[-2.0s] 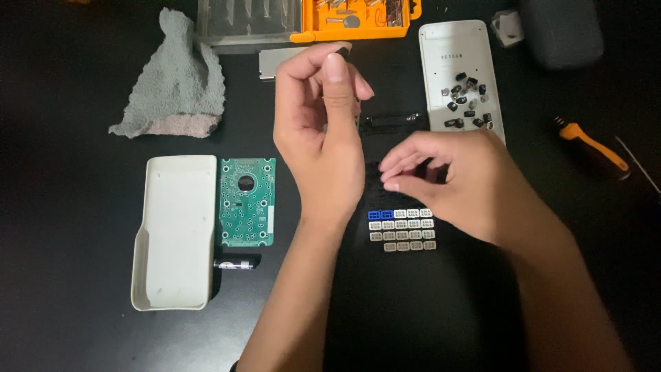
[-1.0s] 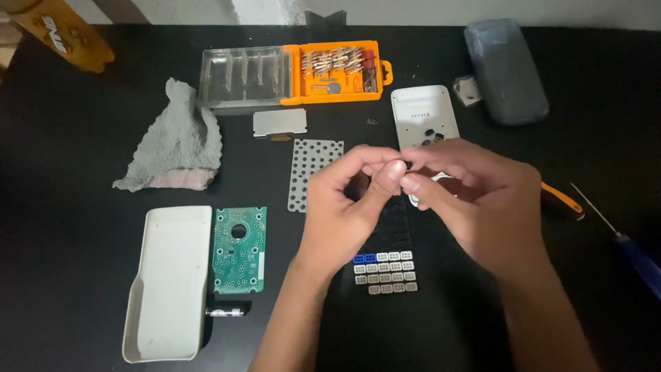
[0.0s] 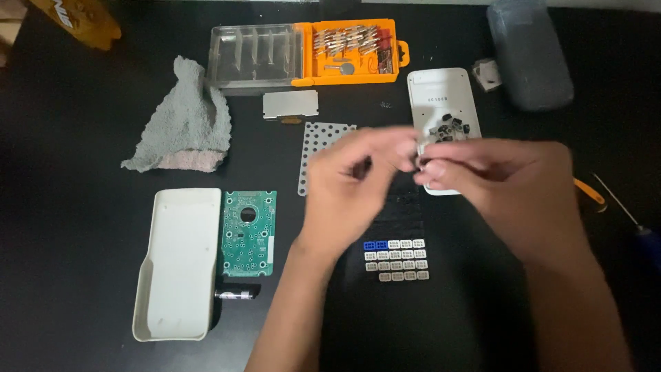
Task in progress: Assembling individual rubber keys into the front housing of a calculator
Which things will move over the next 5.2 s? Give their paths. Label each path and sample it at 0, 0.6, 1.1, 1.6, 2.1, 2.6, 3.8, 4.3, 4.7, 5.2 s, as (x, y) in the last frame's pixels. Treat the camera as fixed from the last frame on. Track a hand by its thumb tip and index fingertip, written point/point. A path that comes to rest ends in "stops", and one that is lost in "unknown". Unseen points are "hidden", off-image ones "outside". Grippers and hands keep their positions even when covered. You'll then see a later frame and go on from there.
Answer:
small black calculator key: (418, 163) (366, 228) (370, 225) hidden hidden hidden hidden hidden hidden hidden
left hand: (407, 151)/(418, 139) (328, 114)/(343, 109) (332, 116)/(347, 108) (341, 114)/(355, 105) (397, 160)/(404, 143) (398, 174)/(404, 152) (388, 159)/(402, 148) stops
right hand: (432, 174)/(428, 152) (371, 230)/(364, 225) (371, 229)/(367, 223) (371, 220)/(376, 213) (478, 166)/(477, 141) (453, 169)/(450, 153) (454, 187)/(446, 167) (460, 177)/(451, 165) (458, 186)/(449, 169) (453, 175)/(445, 169)

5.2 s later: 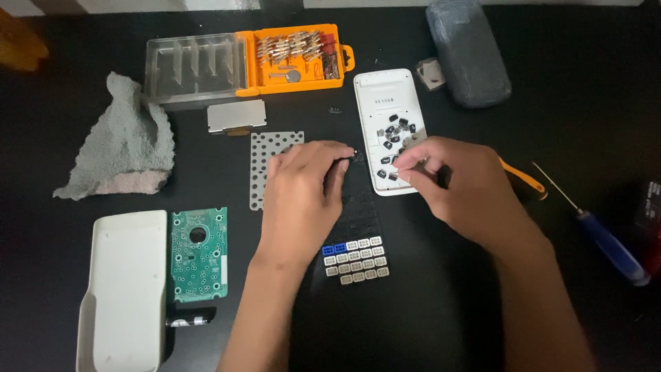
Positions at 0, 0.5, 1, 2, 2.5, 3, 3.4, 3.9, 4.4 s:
small black calculator key: (393, 118) (393, 118) (393, 118) (393, 118) (393, 118) (393, 118) (393, 118) (394, 121) (407, 114)
left hand: (342, 166)/(353, 157) (343, 167)/(354, 156) (344, 165)/(353, 156) (346, 166)/(355, 157) (349, 166)/(356, 156) (350, 166)/(356, 157) (349, 167)/(356, 157) (351, 167)/(358, 156) (358, 171)/(361, 152)
right hand: (403, 175)/(396, 170) (398, 178)/(397, 164) (410, 161)/(413, 155) (421, 145)/(424, 120) (407, 132)/(416, 114) (404, 144)/(412, 117) (412, 121)/(423, 98) (408, 121)/(400, 106) (418, 123)/(415, 112)

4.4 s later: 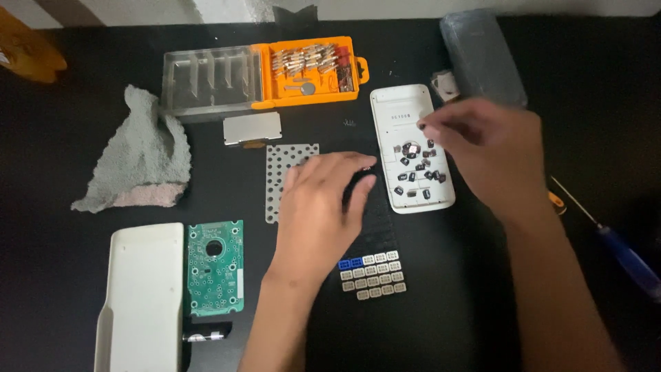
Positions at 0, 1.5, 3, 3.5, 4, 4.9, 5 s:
small black calculator key: (422, 126) (406, 221) (452, 184) (433, 186) hidden hidden hidden
small black calculator key: hidden (371, 209) (375, 217) (371, 212) (370, 210) (380, 228) (379, 228)
small black calculator key: hidden hidden hidden hidden (412, 182) (393, 224) (393, 224)
left hand: (371, 181)/(374, 162) (370, 215)/(372, 205) (376, 219)/(377, 216) (371, 210)/(375, 204) (371, 210)/(372, 202) (391, 229)/(394, 226) (391, 228)/(394, 231)
right hand: (431, 133)/(428, 122) (405, 229)/(403, 208) (450, 185)/(456, 170) (429, 191)/(441, 173) (417, 184)/(422, 172) (404, 224)/(406, 198) (402, 221)/(398, 200)

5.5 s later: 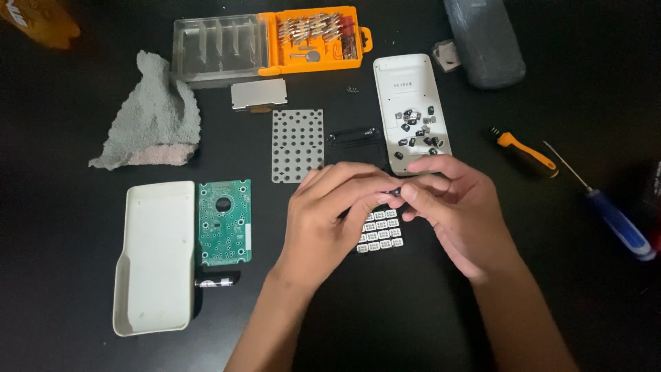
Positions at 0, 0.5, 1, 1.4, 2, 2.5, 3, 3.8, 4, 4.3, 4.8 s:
small black calculator key: hidden hidden hidden hidden hidden hidden hidden (370, 174) (359, 175) (335, 171) hidden
small black calculator key: (396, 192) (395, 190) (401, 187) (401, 186) (401, 189) (401, 190) (399, 190) (416, 181) hidden hidden hidden
left hand: (386, 193)/(395, 184) (387, 191)/(396, 186) (387, 189)/(396, 178) (383, 188)/(394, 174) (388, 191)/(397, 180) (391, 193)/(395, 184) (387, 192)/(391, 183) (377, 181)/(368, 173) (364, 178)/(359, 175) (342, 179)/(331, 178) (341, 190)/(347, 188)
right hand: (404, 190)/(406, 170) (403, 194)/(402, 172) (406, 192)/(405, 173) (406, 192)/(405, 175) (407, 194)/(405, 178) (410, 194)/(409, 178) (410, 195)/(409, 178) (420, 181)/(401, 179) (409, 184)/(402, 177) (400, 189)/(402, 175) (402, 183)/(401, 171)

